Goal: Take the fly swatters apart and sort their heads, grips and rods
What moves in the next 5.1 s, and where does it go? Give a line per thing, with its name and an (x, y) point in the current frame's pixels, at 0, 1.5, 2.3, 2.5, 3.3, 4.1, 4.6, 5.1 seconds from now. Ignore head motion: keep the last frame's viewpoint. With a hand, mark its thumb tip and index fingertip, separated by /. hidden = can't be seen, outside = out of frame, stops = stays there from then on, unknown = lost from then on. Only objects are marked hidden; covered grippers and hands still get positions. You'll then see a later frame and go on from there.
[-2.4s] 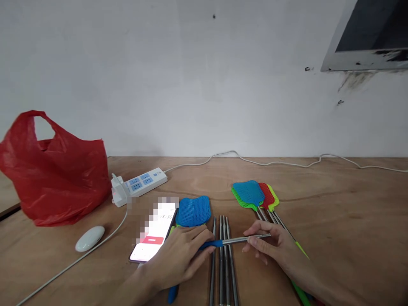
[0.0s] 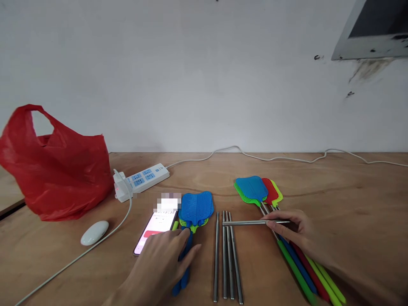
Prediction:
blue swatter grip: (186, 247) (195, 250) stops
telescopic metal rod: (255, 223) (247, 241) (239, 240) (241, 243) (251, 239) (235, 250) stops
left hand: (194, 243)/(184, 252) (227, 248)/(223, 254) (187, 250)/(180, 261) (199, 252)/(191, 264) (232, 259)/(219, 271) (219, 242)/(211, 254) (218, 241)/(216, 249) (206, 261)/(240, 244)
right hand: (267, 222)/(263, 220) (256, 239)/(249, 237) (290, 234)/(289, 246) (286, 240)/(283, 250) (270, 210)/(264, 220) (257, 221)/(252, 221) (269, 216)/(271, 212) (271, 217)/(262, 209)

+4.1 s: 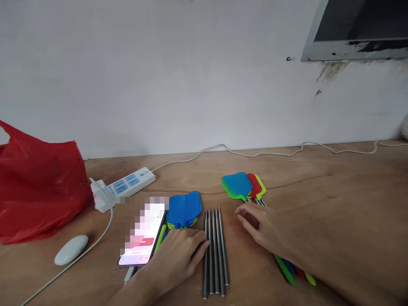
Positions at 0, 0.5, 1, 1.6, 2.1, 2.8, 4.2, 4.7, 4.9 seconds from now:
blue swatter head: (238, 184) (238, 184) (238, 184) (227, 180) (228, 176) (228, 176) (228, 172) (220, 188) (216, 202)
blue swatter grip: (289, 267) (289, 267) (289, 267) (281, 248) (279, 242) (284, 242) (280, 242) (304, 269) (307, 279)
telescopic metal rod: (254, 211) (254, 211) (254, 211) (248, 207) (248, 204) (251, 204) (248, 202) (260, 229) (261, 241)
left hand: (208, 240)/(200, 253) (206, 239)/(204, 248) (195, 261)/(228, 239) (196, 256)/(232, 242) outside/(234, 242) (231, 301)/(235, 244) (236, 298)/(236, 243) (197, 221)/(201, 207) (197, 217)/(195, 198)
right hand: (243, 215)/(239, 216) (254, 209)/(256, 205) (256, 210)/(248, 203) (245, 203)/(242, 196) (247, 199)/(243, 195) (249, 199)/(244, 194) (249, 200)/(242, 197) (245, 210)/(241, 221) (243, 219)/(244, 235)

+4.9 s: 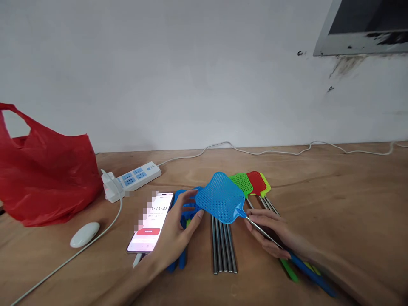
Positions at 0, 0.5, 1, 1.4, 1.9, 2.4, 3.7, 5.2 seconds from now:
blue swatter head: (221, 197) (219, 208) (218, 198) (203, 189) (191, 201) stops
blue swatter grip: (310, 273) (312, 282) (305, 283) (314, 285) (305, 271) (302, 270) (220, 238) (190, 228)
telescopic metal rod: (265, 234) (265, 244) (261, 241) (273, 238) (269, 218) (269, 218) (251, 218) (258, 225)
left hand: (202, 211)/(200, 192) (202, 206)/(205, 206) (210, 195)/(205, 197) (194, 182)/(189, 182) (184, 185)/(183, 188) (181, 192)/(184, 191) (225, 244)/(227, 246) (188, 234)/(184, 254)
right hand: (247, 214)/(248, 230) (240, 226)/(248, 242) (237, 217)/(243, 237) (253, 217)/(257, 238) (250, 202)/(250, 213) (249, 202)/(250, 215) (252, 211)/(248, 215) (267, 196)/(262, 210)

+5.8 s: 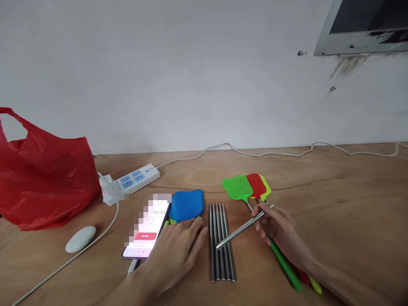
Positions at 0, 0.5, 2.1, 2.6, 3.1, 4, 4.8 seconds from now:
telescopic metal rod: (245, 227) (233, 236) (231, 248) (233, 248) (236, 252) (268, 231) (233, 239)
left hand: (204, 230)/(200, 240) (217, 251)/(210, 256) unknown
right hand: (260, 203)/(255, 216) (246, 229)/(244, 228) (272, 231)/(264, 230) (274, 236)/(268, 244) (251, 248)/(255, 250) (253, 190)/(252, 201) (229, 223)/(227, 211)

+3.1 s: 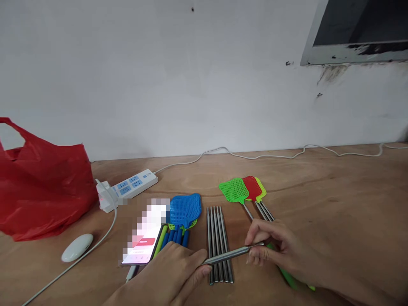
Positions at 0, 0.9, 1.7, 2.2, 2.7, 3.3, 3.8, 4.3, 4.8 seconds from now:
telescopic metal rod: (233, 253) (263, 232) (231, 242) stops
green swatter grip: (286, 275) (286, 275) (286, 275) (286, 275) (286, 275) (286, 275) (286, 275) (286, 275) (280, 265)
left hand: (208, 269)/(197, 285) (209, 242)/(202, 257) (209, 245)/(204, 252) (209, 245)/(206, 250) (209, 245)/(207, 248) (207, 246)/(216, 232) (206, 249)/(217, 232) (207, 245)/(213, 245) (204, 243)/(207, 251)
right hand: (247, 249)/(251, 250) (248, 193)/(248, 204) (227, 225)/(224, 214) (229, 230)/(221, 225) (233, 230)/(227, 226) (238, 291)/(239, 257) (239, 292)/(240, 256) (249, 216)/(252, 213) (250, 215)/(252, 216)

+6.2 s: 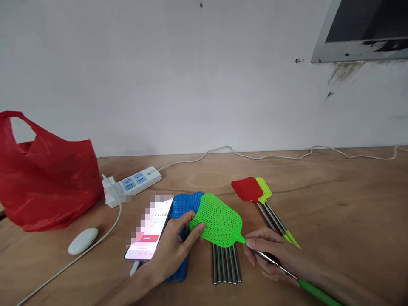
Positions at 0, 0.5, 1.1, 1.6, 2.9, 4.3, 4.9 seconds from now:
green swatter head: (217, 220) (198, 200) (222, 246) (213, 213) (193, 204) stops
green swatter grip: (320, 294) (310, 285) (305, 285) (302, 279) (274, 279) (201, 232) (195, 254)
telescopic metal rod: (271, 260) (266, 242) (265, 233) (269, 229) (270, 228) (245, 215) (252, 220)
left hand: (204, 223)/(197, 236) (190, 202)/(188, 212) (210, 229)/(204, 229) (204, 222)/(205, 220) (189, 212)/(194, 207) (203, 236)/(202, 241) (200, 240)/(190, 256)
right hand: (243, 240)/(251, 267) (244, 221)/(247, 241) (239, 237)/(241, 235) (248, 215)/(242, 217) (258, 205)/(257, 225) (262, 205)/(261, 210) (266, 199)/(265, 208)

